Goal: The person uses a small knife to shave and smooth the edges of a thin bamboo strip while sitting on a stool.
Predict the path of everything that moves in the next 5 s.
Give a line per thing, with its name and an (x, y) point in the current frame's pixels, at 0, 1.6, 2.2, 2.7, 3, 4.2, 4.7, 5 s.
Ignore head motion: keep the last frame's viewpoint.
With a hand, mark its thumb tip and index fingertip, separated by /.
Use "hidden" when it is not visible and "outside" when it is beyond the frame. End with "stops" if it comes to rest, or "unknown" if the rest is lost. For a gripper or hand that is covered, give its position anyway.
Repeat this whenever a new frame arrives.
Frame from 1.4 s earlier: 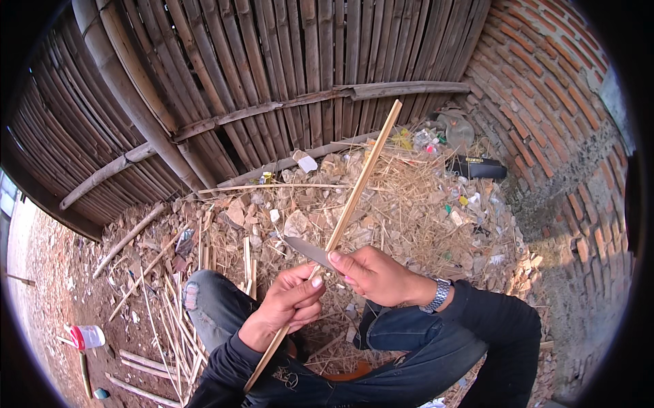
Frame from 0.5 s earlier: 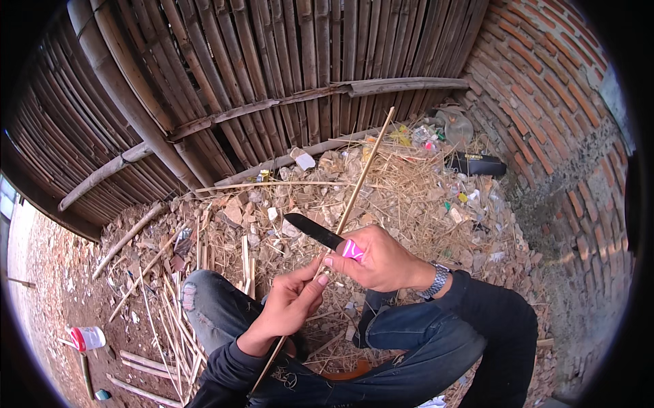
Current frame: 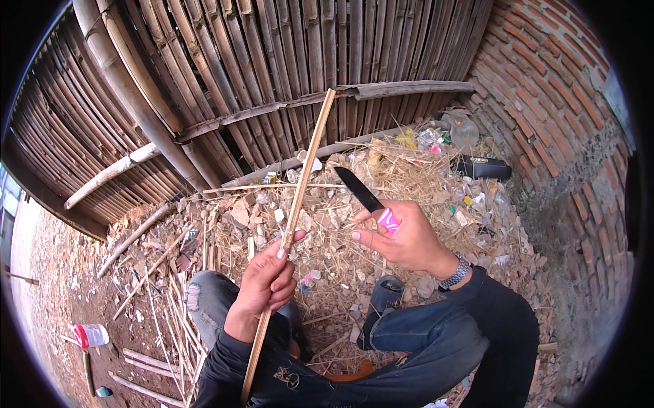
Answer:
small knife with pink handle: (374, 206) (392, 185) (388, 208) (582, 185) (534, 286) hidden (467, 286) (464, 280)
thin bamboo strip: (287, 241) (340, 263) (342, 265) (401, 230) (482, 216) (461, 263) (458, 257) (458, 257)
left hand: (281, 250)/(301, 233) (318, 284)/(337, 303) (324, 287)/(347, 303) (200, 275)/(202, 258) (165, 299)/(163, 296) (265, 336)/(258, 329) (250, 337)/(242, 331) (246, 334)/(239, 327)
right hand: (357, 235)/(362, 229) (404, 185)/(407, 210) (371, 224)/(372, 234) (583, 177)/(576, 174) (542, 284)/(538, 287) (459, 290)/(460, 295) (453, 288)/(454, 291) (452, 281)/(452, 280)

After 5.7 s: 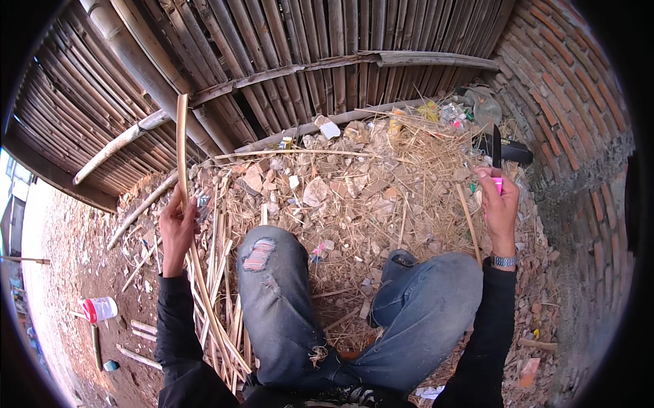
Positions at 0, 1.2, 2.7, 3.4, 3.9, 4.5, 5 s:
small knife with pink handle: (497, 161) (465, 208) (426, 224) (451, 202) (364, 287) (356, 294) (465, 194)
bamboo strip with rough node: (190, 240) (359, 263) (355, 283) (345, 300) (337, 315) (335, 322) (317, 355)
left hand: (195, 202)/(182, 187) (285, 341)/(287, 336) (287, 374)/(282, 364) (281, 384)/(275, 376) (323, 354)/(314, 330) (332, 340)/(327, 326) (310, 378)/(307, 365)
right hand: (479, 176)/(475, 175) (467, 220)/(447, 224) (435, 243)/(438, 250) (448, 227)/(455, 241) (366, 300)/(391, 297) (359, 304)/(387, 302) (454, 198)/(457, 220)

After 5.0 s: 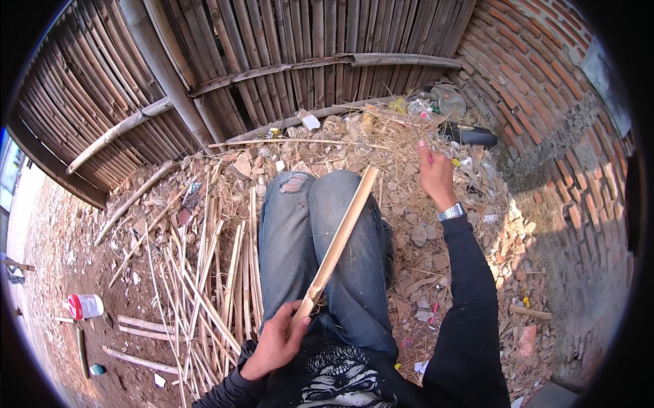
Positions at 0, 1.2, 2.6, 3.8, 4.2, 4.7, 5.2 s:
small knife with pink handle: (422, 144) (415, 147) (381, 159) (351, 211) (351, 222) (340, 223) (377, 185)
bamboo strip with rough node: (312, 296) (321, 292) (316, 265) (326, 245) (332, 241) (330, 239) (323, 238)
left hand: (306, 320)/(302, 309) (316, 312)/(313, 300) (305, 287)/(323, 281) (319, 262)/(334, 254) (320, 259)/(337, 251) (325, 261)/(328, 243) (317, 261)/(323, 244)
right hand: (413, 145)/(420, 169) (416, 154)/(426, 175) (395, 161)/(392, 175) (367, 204)/(371, 218) (360, 215)/(367, 247) (343, 233)/(347, 231) (383, 197)/(386, 211)

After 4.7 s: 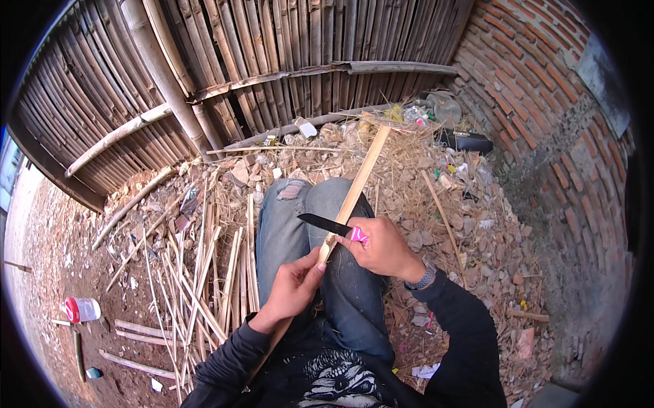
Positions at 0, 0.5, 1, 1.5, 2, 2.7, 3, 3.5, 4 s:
small knife with pink handle: (338, 228) (375, 192) (362, 199) (367, 190) (364, 200) (379, 166) (334, 229) (338, 228) (380, 188)
left hand: (323, 266)/(327, 248) (315, 266)/(322, 249) (323, 273)/(327, 258) (328, 267)/(336, 255) (324, 263)/(339, 253) (323, 262)/(338, 254) (322, 263)/(335, 250) (324, 261)/(325, 242) (328, 272)/(315, 236)
right hand: (341, 239)/(345, 237) (381, 203)/(384, 217) (372, 197)/(379, 214) (368, 201)/(373, 219) (365, 213)/(373, 234) (382, 173)/(388, 196) (344, 232)/(353, 248) (337, 240)/(349, 243) (360, 207)/(379, 202)

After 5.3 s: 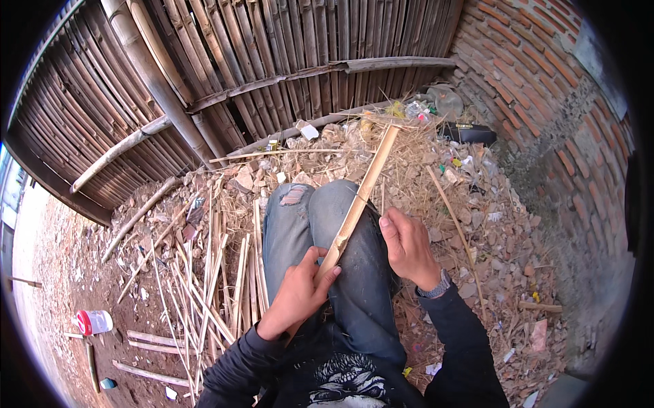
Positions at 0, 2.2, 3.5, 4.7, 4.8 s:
small knife with pink handle: (380, 214) (395, 229) (382, 211) (406, 136) (402, 138)
bamboo strip with rough node: (337, 247) (333, 255) (319, 264) (304, 293) (304, 292)
left hand: (338, 271)/(326, 257) (335, 276)/(326, 264) (319, 290)/(312, 280) (303, 320)/(299, 308) (303, 319)/(298, 307)
right hand: (375, 223)/(389, 227) (397, 236)/(415, 245) (383, 220)/(406, 222) (410, 144)/(429, 164) (406, 149)/(426, 169)

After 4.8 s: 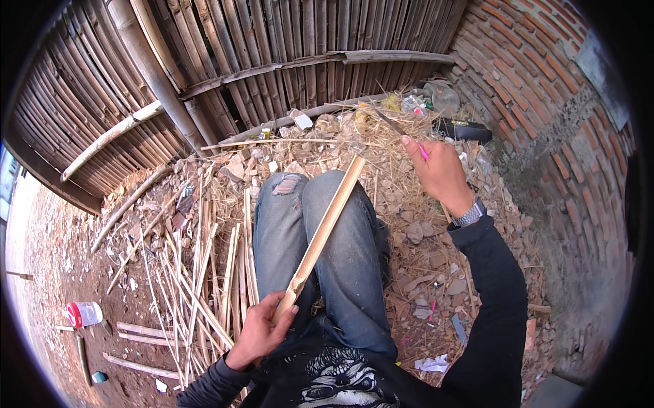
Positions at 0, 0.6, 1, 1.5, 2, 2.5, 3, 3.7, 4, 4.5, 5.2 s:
small knife with pink handle: (401, 131) (379, 207) (423, 150) (373, 163) (376, 167) (350, 182) (364, 159) (359, 171) (329, 227) (344, 209) (358, 194)
bamboo strip with rough node: (296, 285) (299, 282) (288, 291) (292, 285) (300, 279) (304, 277) (312, 266) (323, 250) (323, 245) stops
left hand: (295, 312)/(290, 300) (298, 310)/(290, 295) (286, 318)/(277, 305) (290, 310)/(282, 295) (292, 298)/(308, 290) (297, 297)/(307, 277) (305, 283)/(321, 269) (320, 272)/(327, 251) (318, 266)/(329, 247) (327, 267)/(332, 248) (317, 262)/(335, 253)
right hand: (405, 142)/(423, 164) (382, 213)/(404, 221) (424, 155)/(437, 176) (358, 170)/(360, 171) (383, 173)/(385, 178) (358, 187)/(368, 198) (373, 166)/(380, 180) (365, 182)/(373, 194) (340, 229)/(355, 234) (355, 213)/(367, 221) (366, 202)/(377, 216)

